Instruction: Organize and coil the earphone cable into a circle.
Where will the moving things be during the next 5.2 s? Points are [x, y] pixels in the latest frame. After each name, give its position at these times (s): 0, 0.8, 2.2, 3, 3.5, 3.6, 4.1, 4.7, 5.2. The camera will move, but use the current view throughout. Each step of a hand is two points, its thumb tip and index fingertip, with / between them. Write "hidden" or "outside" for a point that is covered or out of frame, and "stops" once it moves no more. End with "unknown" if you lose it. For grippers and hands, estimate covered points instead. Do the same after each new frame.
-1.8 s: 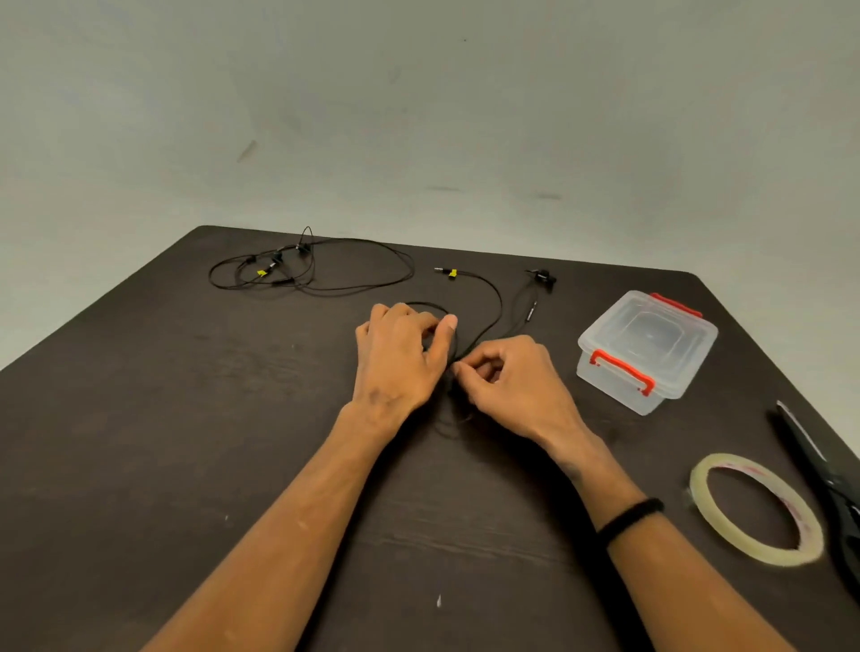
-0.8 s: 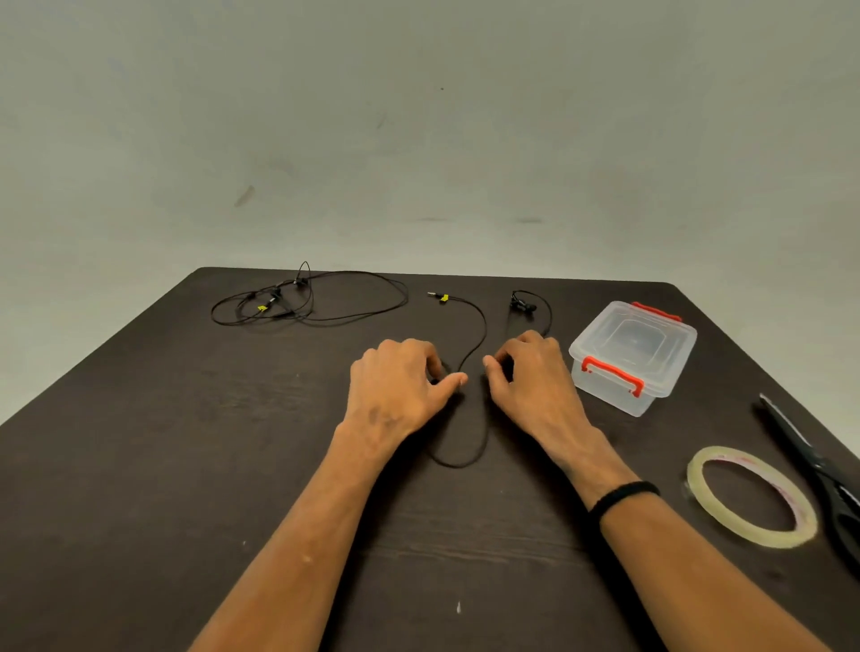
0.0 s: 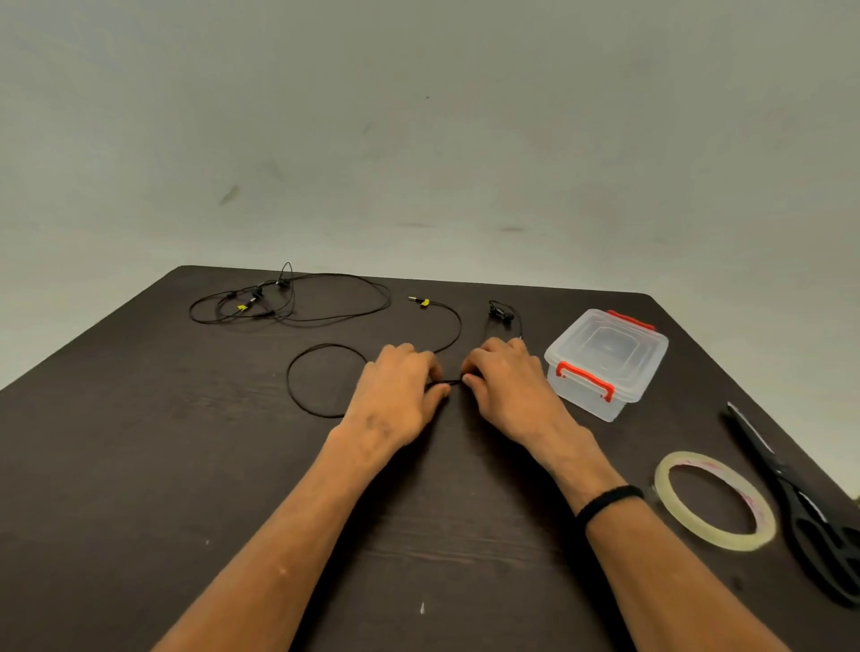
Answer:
black wired earphones with yellow tag: [451, 380] [404, 353] [420, 360] [420, 362] [398, 397] [400, 400] [380, 326] [409, 394] [396, 364]
left hand: [448, 381]/[438, 372] [274, 256]/[269, 260] [392, 297]/[401, 285] [390, 274]/[397, 272] [391, 330]/[380, 368] [401, 315]/[397, 374] [277, 266]/[279, 338] [389, 321]/[373, 382] [387, 321]/[372, 363]
right hand: [465, 373]/[464, 369] [430, 387]/[432, 383] [440, 430]/[425, 352] [451, 304]/[431, 322] [414, 329]/[396, 348] [403, 338]/[395, 365] [440, 310]/[465, 370] [408, 344]/[395, 334] [410, 339]/[412, 295]

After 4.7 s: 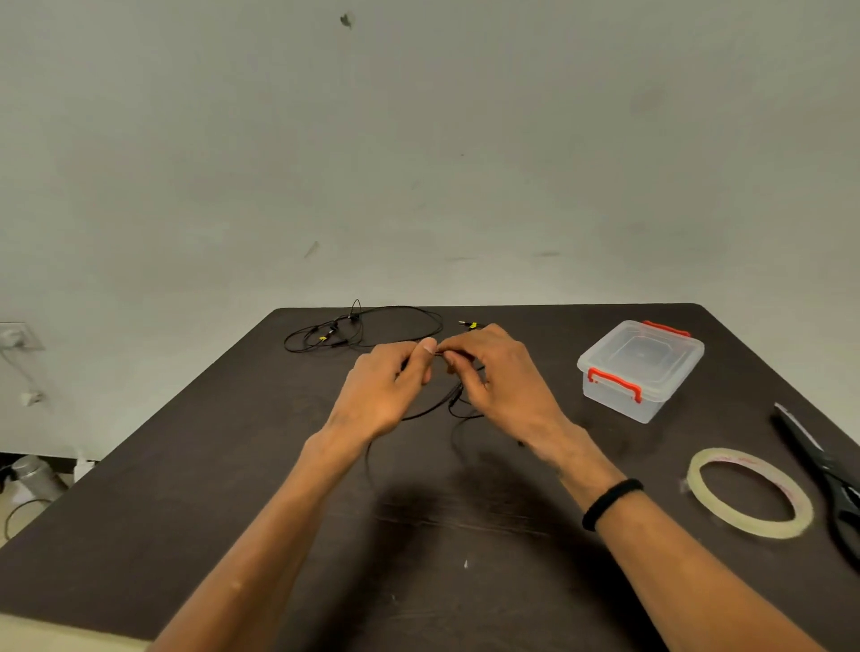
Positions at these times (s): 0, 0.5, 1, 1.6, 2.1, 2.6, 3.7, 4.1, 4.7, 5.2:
black wired earphones with yellow tag: [451, 395] [439, 371] [465, 371] [447, 396] [441, 427] [456, 410] [424, 454] [425, 474] [402, 387] [385, 416]
left hand: [432, 337]/[422, 385] [430, 337]/[421, 370] [436, 349]/[422, 381] [408, 403]/[389, 430] [410, 440]/[379, 470] [422, 435]/[393, 462] [376, 428]/[359, 459] [300, 448]/[292, 481] [333, 331]/[349, 349] [354, 288]/[375, 294]
right hand: [449, 356]/[439, 348] [450, 351]/[450, 316] [519, 341]/[516, 326] [499, 373]/[494, 357] [472, 424]/[463, 398] [433, 456]/[427, 413] [456, 401]/[437, 394] [531, 362]/[509, 382] [477, 350]/[531, 304] [378, 379]/[377, 376]

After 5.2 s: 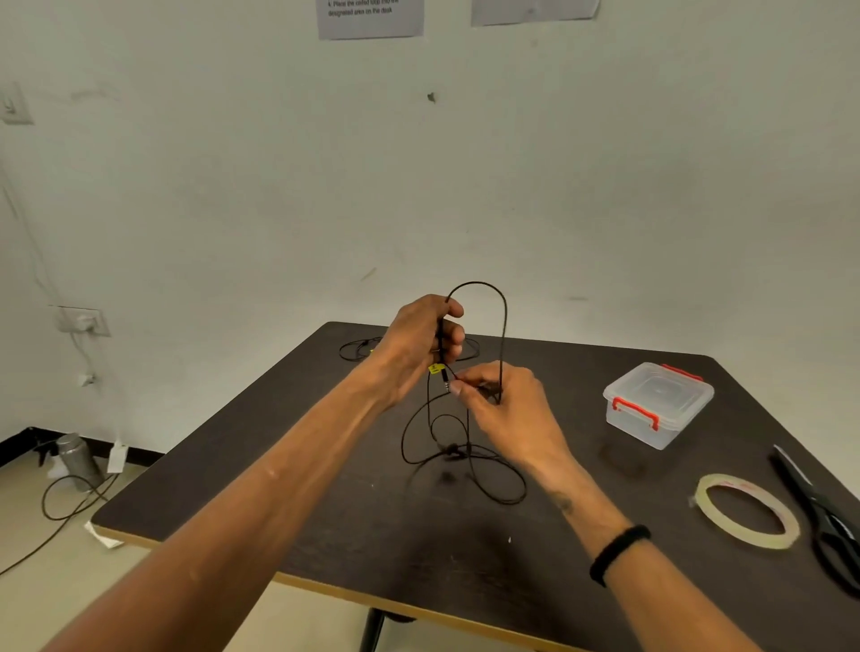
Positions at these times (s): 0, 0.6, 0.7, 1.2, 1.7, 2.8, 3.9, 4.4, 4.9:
black wired earphones with yellow tag: [457, 410] [475, 354] [472, 376] [490, 423] [502, 429] [548, 405] [511, 409] [545, 398] [528, 419]
left hand: [442, 308]/[459, 315] [410, 321]/[427, 313] [413, 333]/[429, 320] [486, 352]/[495, 350] [500, 343]/[520, 346] [543, 397]/[523, 416] [503, 351]/[502, 373] [546, 400]/[525, 415] [518, 359]/[505, 381]
right hand: [454, 381]/[451, 378] [516, 352]/[511, 343] [514, 364]/[497, 319] [471, 372]/[470, 374] [507, 367]/[501, 378] [583, 347]/[561, 354] [524, 349]/[522, 372] [576, 338]/[554, 338] [527, 357]/[516, 383]

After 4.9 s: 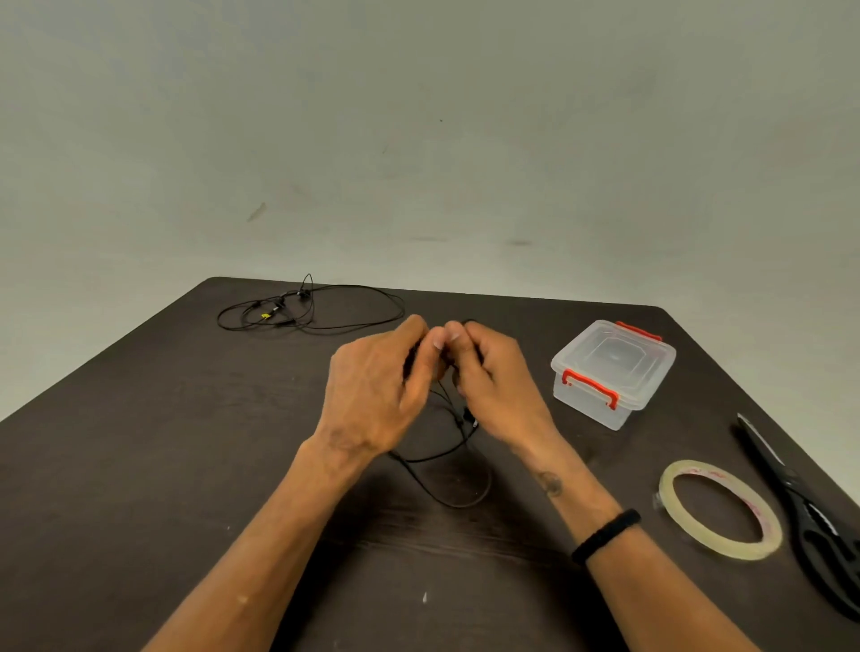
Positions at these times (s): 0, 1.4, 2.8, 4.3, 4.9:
black wired earphones with yellow tag: [454, 414] [484, 378] [434, 346] [452, 373] [399, 394]
left hand: [439, 330]/[421, 362] [482, 384]/[458, 402] [428, 361]/[436, 326] [434, 380]/[427, 380] [384, 299]/[349, 353]
right hand: [454, 325]/[439, 361] [513, 300]/[488, 305] [466, 347]/[477, 373] [469, 328]/[446, 353] [411, 388]/[426, 419]

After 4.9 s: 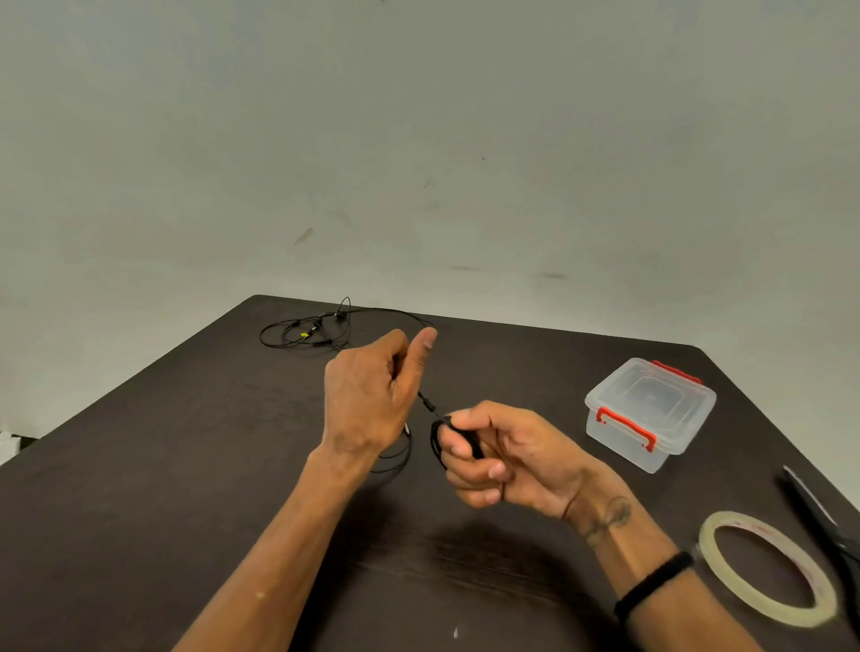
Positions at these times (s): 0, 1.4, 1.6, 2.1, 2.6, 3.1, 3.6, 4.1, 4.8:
black wired earphones with yellow tag: [438, 423] [463, 396] [445, 403] [454, 405] [506, 385] [502, 389] [498, 412] [502, 402] [500, 393]
left hand: [427, 330]/[391, 380] [451, 343]/[422, 388] [427, 333]/[400, 380] [430, 344]/[393, 393] [479, 381]/[473, 407] [474, 370]/[493, 370] [490, 390]/[517, 381] [483, 375]/[507, 404] [472, 377]/[486, 347]
right hand: [450, 418]/[464, 450] [476, 387]/[468, 417] [459, 401]/[468, 443] [470, 389]/[482, 424] [537, 358]/[548, 388] [537, 359]/[551, 388] [522, 366]/[546, 392] [533, 361]/[548, 389] [527, 364]/[541, 393]

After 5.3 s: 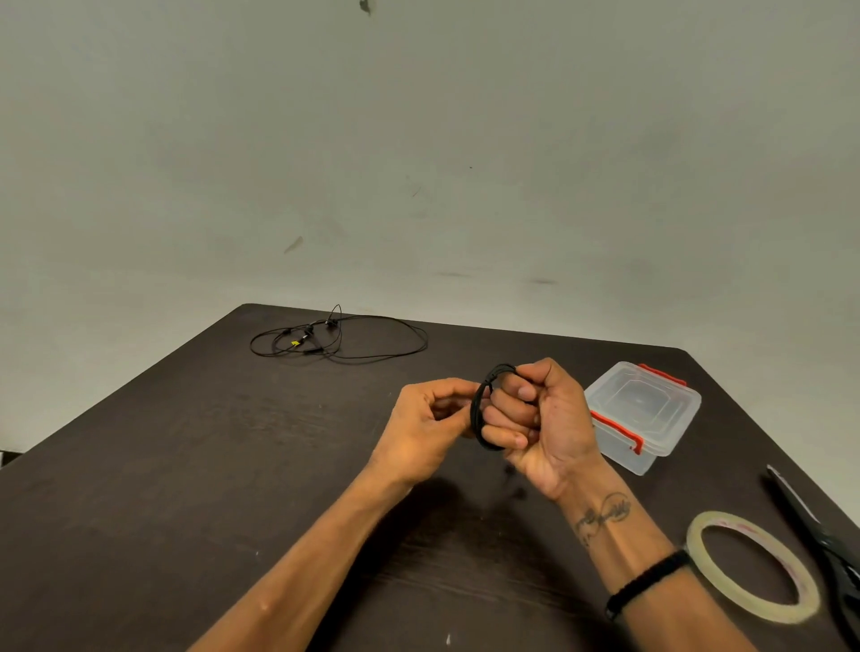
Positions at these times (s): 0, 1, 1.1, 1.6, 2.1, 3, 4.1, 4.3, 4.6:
black wired earphones with yellow tag: [489, 406] [487, 406] [491, 404] [483, 398] [488, 400] [470, 419] [462, 416] [474, 409] [470, 406]
left hand: [482, 405]/[493, 393] [490, 414]/[484, 420] [483, 409]/[484, 405] [476, 405]/[475, 406] [469, 389]/[478, 397] [447, 374]/[449, 380] [448, 363]/[453, 374] [442, 369]/[450, 383] [447, 377]/[455, 397]
right hand: [514, 370]/[533, 396] [509, 379]/[522, 407] [512, 378]/[524, 406] [507, 386]/[507, 412] [511, 383]/[512, 407] [486, 391]/[489, 411] [477, 410]/[477, 408] [494, 406]/[497, 400] [495, 404]/[504, 398]

